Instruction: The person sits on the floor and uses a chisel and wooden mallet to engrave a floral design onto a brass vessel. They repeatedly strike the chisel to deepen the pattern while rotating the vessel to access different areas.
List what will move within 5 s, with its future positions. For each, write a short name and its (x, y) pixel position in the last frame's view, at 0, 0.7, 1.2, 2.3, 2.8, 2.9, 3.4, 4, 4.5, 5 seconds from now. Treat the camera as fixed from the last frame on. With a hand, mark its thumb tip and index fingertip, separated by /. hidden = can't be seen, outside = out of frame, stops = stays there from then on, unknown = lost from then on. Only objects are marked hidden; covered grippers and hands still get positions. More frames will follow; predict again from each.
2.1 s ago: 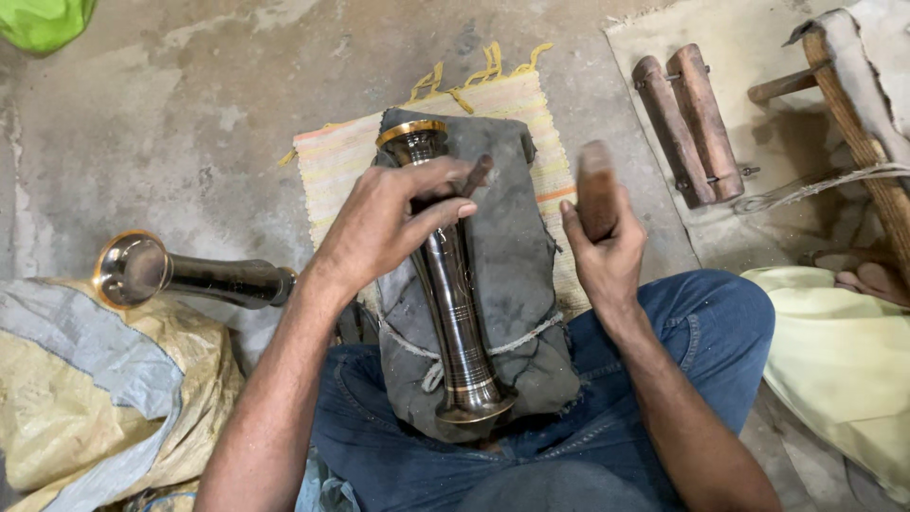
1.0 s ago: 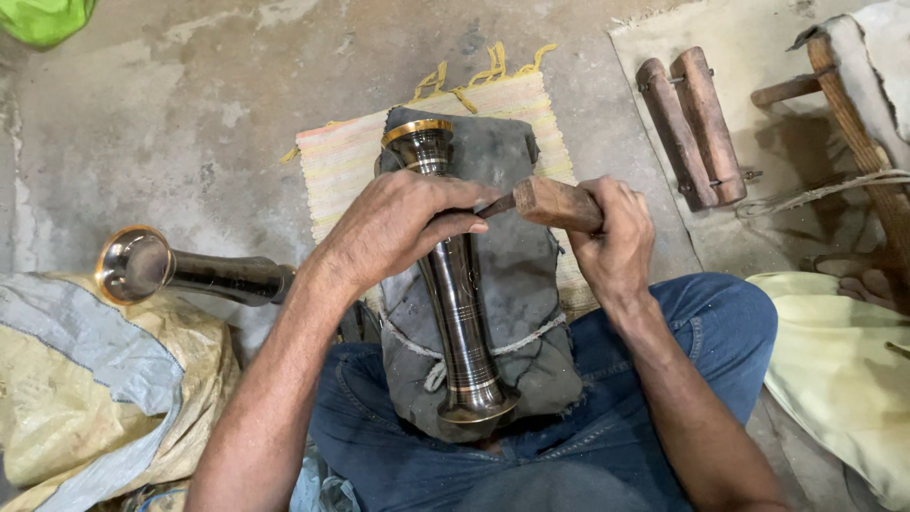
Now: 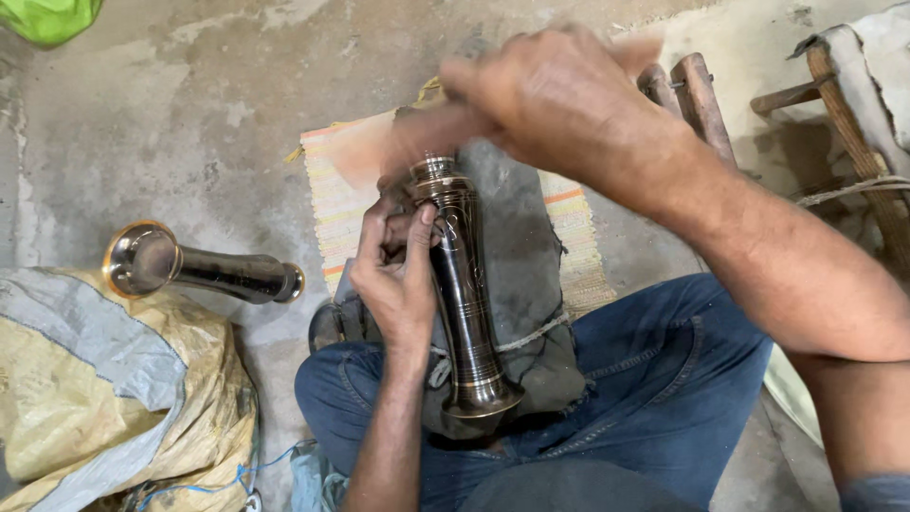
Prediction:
wooden mallet stick: (476, 114) (464, 124) (507, 136) (598, 228) (603, 195) (575, 178) (531, 117) (473, 83) (433, 106) (441, 107)
small metal chisel: (412, 210) (402, 235) (408, 208) (500, 216) (484, 195) (478, 187) (437, 187) (401, 206) (389, 224) (394, 222)
left hand: (425, 215)/(400, 195) (418, 225)/(395, 228) (423, 204)/(403, 204) (489, 232)/(508, 207) (480, 217)/(489, 180) (471, 210)/(478, 173) (446, 198)/(425, 163) (416, 210)/(391, 194) (410, 217)/(388, 231) (412, 211)/(390, 217)
right hand: (483, 117)/(467, 78) (447, 132)/(414, 112) (513, 135)/(508, 110) (579, 220)/(594, 206) (574, 191)/(602, 192) (575, 192)/(582, 171) (540, 119)/(532, 99) (474, 92)/(456, 72) (436, 109)/(403, 95) (430, 98)/(410, 82)

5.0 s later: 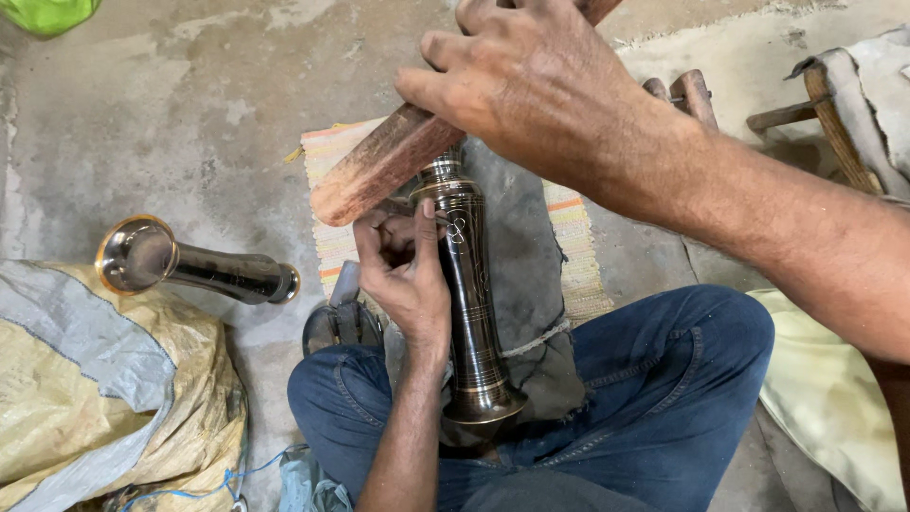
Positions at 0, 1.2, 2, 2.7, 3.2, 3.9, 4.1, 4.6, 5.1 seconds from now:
wooden mallet stick: (466, 107) (488, 98) (462, 114) (455, 94) (511, 102) (567, 166) (573, 186) (622, 222) (584, 234)
small metal chisel: (405, 222) (393, 192) (404, 217) (407, 206) (418, 206) (467, 195) (490, 193) (514, 211) (513, 225)
left hand: (424, 211)/(402, 217) (411, 197)/(396, 178) (421, 213)/(396, 213) (429, 211)/(397, 197) (438, 209)/(410, 193) (489, 212)/(476, 171) (497, 221)/(495, 177) (512, 231)/(524, 191) (511, 245)/(533, 212)
right hand: (456, 97)/(436, 81) (468, 132)/(475, 85) (465, 123)/(439, 100) (469, 93)/(451, 75) (509, 101)/(496, 80) (585, 181)/(600, 154) (584, 198)/(596, 179) (593, 216)/(608, 205) (587, 216)/(607, 218)

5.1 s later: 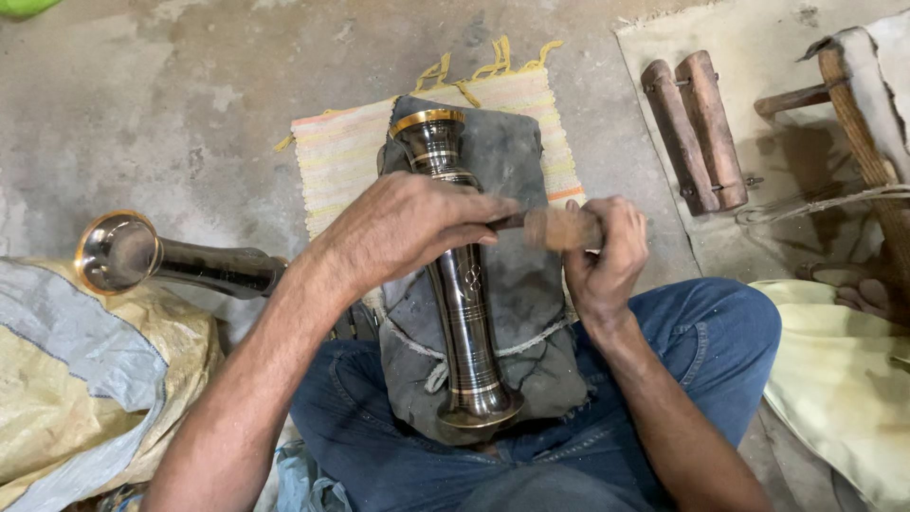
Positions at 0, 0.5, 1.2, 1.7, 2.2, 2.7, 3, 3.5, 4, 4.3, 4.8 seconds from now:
wooden mallet stick: (572, 229) (565, 234) (610, 192) (563, 204) (546, 159) (510, 202) (487, 200) (492, 183) (463, 189) (451, 179) (485, 150)
small metal chisel: (495, 225) (489, 237) (480, 195) (478, 209) (430, 177) (372, 212) (375, 218) (400, 257) (413, 271) (405, 272) (412, 254)
left hand: (493, 245)/(515, 210) (465, 246)/(495, 227) (471, 223)/(482, 182) (471, 233)/(485, 197) (442, 209)/(447, 179) (385, 231)/(383, 223) (384, 225)/(383, 219) (426, 268)/(404, 244) (430, 275)/(403, 259) (423, 269)/(397, 264) (433, 260)/(411, 238)
right hand: (575, 211)/(594, 212) (575, 212)/(591, 219) (574, 195)/(597, 185) (578, 196)/(599, 178) (546, 189)/(567, 159) (479, 237)/(488, 189) (460, 237)/(476, 170) (466, 224)/(492, 172) (432, 224)/(458, 148) (470, 171)/(431, 151) (497, 158)/(472, 120)

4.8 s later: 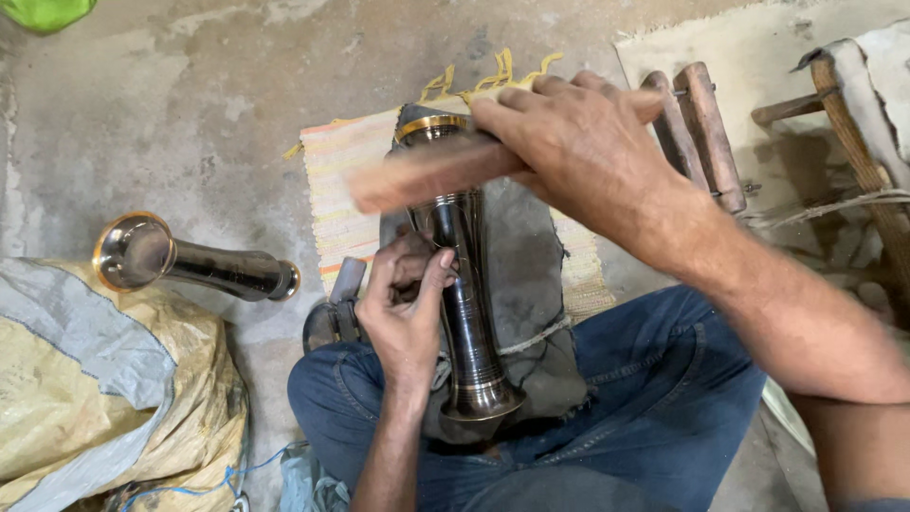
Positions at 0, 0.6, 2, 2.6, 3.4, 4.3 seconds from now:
wooden mallet stick: (498, 154) (572, 239) (481, 150) (466, 157) (502, 148) (517, 141)
small metal chisel: (424, 253) (495, 252) (426, 251) (417, 259) (422, 254) (449, 238)
left hand: (444, 259)/(423, 238) (498, 277)/(507, 237) (443, 256)/(422, 237) (431, 258)/(407, 253) (439, 254)/(416, 249) (459, 252)/(434, 227)
right hand: (509, 161)/(486, 124) (580, 243)/(595, 225) (504, 157)/(481, 128) (463, 158)/(423, 140) (494, 150)/(460, 123) (532, 171)/(534, 131)

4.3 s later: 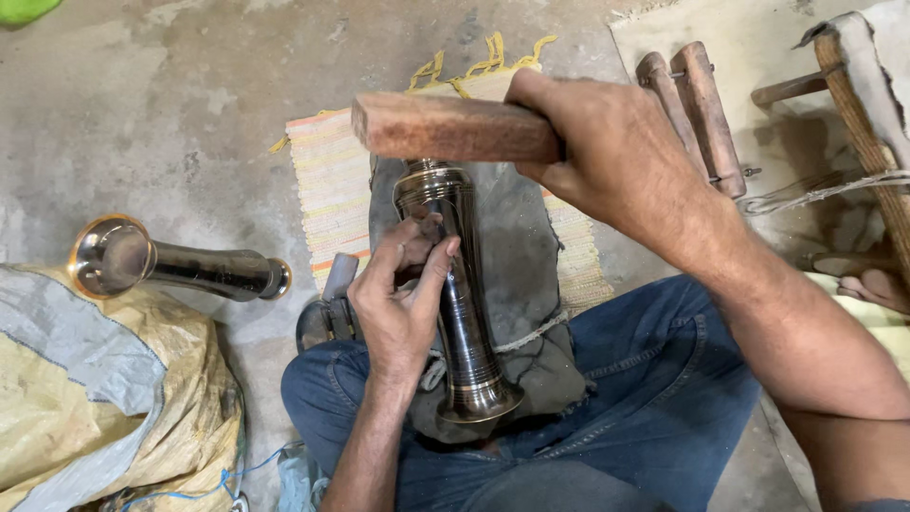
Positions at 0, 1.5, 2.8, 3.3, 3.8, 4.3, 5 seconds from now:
wooden mallet stick: (505, 132) (581, 236) (583, 229) (526, 155) (481, 132) (468, 136) (502, 139)
small metal chisel: (438, 235) (504, 242) (491, 246) (439, 236) (418, 245) (419, 251) (422, 258)
left hand: (449, 249)/(422, 223) (506, 262)/(512, 225) (491, 267)/(505, 226) (447, 245)/(427, 212) (434, 247)/(412, 225) (439, 262)/(414, 239) (440, 259)/(422, 243)
right hand: (521, 163)/(522, 121) (583, 241)/(600, 227) (597, 229)/(607, 211) (551, 165)/(546, 134) (484, 133)/(452, 100) (469, 150)/(441, 117) (496, 152)/(471, 121)

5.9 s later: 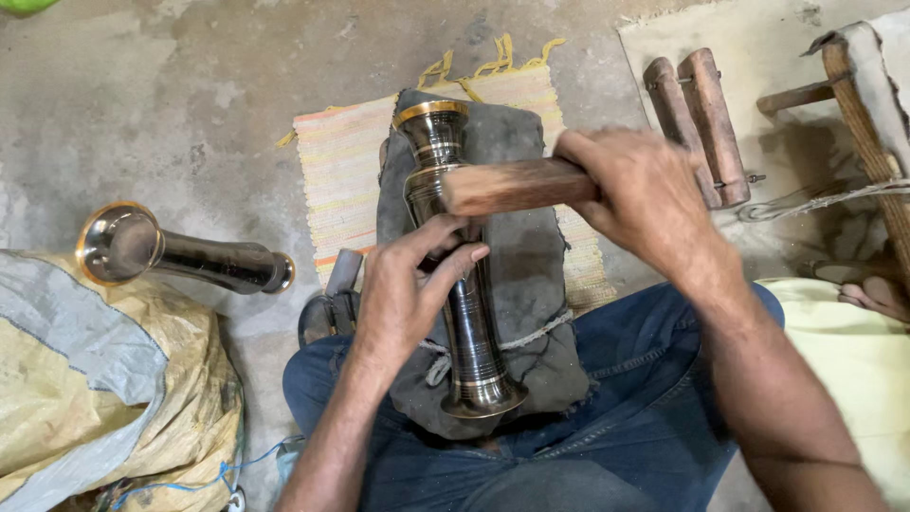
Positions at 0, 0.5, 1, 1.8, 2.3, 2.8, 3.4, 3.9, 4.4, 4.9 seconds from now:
wooden mallet stick: (552, 181) (633, 232) (582, 273) (594, 201) (592, 229) (544, 196) (432, 134) (442, 139) (424, 177) (436, 148)
small metal chisel: (464, 238) (501, 255) (504, 276) (474, 239) (481, 259) (459, 248) (409, 257) (406, 268) (409, 264) (408, 259)
left hand: (482, 255)/(464, 217) (499, 277)/(506, 241) (495, 298)/(514, 266) (471, 269)/(480, 233) (475, 284)/(487, 245) (458, 272)/(460, 236) (421, 261)/(414, 241) (414, 266)/(405, 262) (424, 262)/(408, 275) (425, 261)/(400, 259)
right hand: (570, 192)/(569, 153) (581, 238)/(593, 239) (569, 247)/(587, 248) (573, 221)/(589, 197) (586, 233)/(589, 213) (562, 213)/(572, 177) (454, 150)/(424, 123) (426, 153)/(403, 139) (435, 183)/(390, 150) (473, 154)/(429, 113)

